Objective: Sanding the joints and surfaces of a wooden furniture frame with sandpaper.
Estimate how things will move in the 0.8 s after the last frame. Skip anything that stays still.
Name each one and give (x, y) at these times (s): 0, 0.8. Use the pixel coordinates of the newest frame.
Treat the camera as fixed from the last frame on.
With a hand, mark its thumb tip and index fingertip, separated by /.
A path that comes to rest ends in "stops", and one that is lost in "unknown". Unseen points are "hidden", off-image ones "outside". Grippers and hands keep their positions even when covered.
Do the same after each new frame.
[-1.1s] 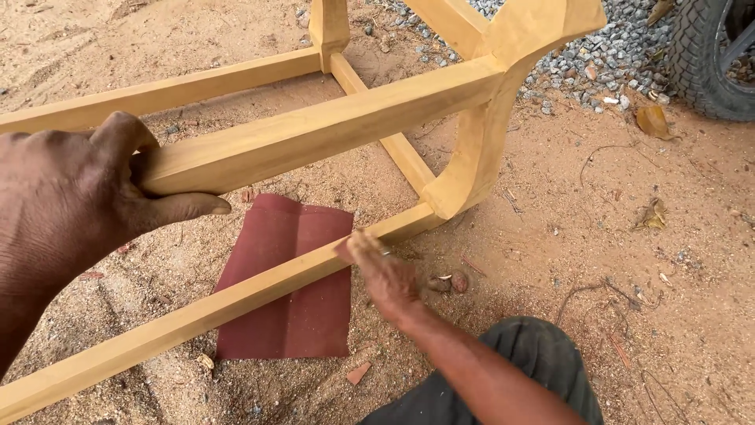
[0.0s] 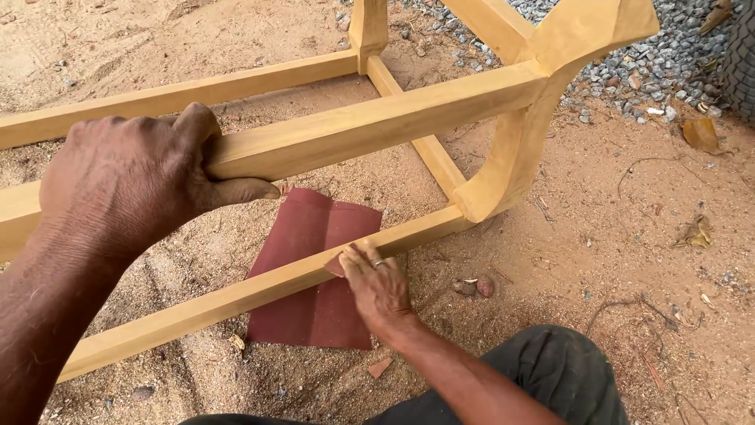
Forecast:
small piece of red sandpaper: (337, 266) (373, 242)
right hand: (377, 264)/(361, 245) (392, 250)/(383, 230)

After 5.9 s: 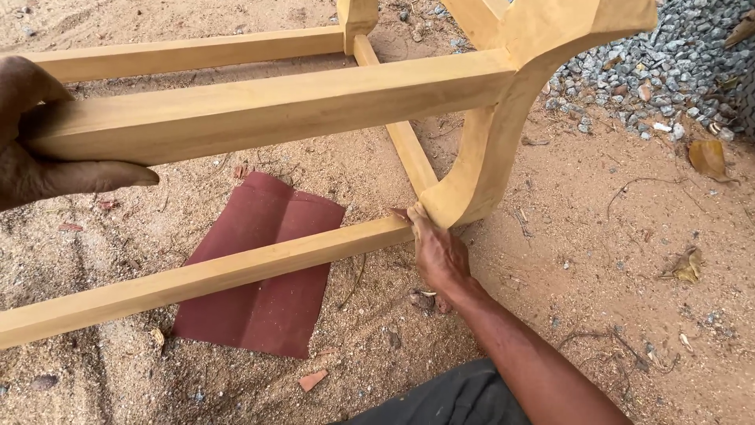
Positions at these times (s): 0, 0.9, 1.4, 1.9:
small piece of red sandpaper: (402, 216) (405, 234) (404, 215) (413, 236)
left hand: (139, 187)/(110, 129) (132, 184)/(81, 114) (135, 190)/(83, 124) (134, 189)/(73, 117)
right hand: (419, 227)/(417, 211) (427, 238)/(422, 225) (421, 227)/(418, 214) (424, 245)/(421, 247)

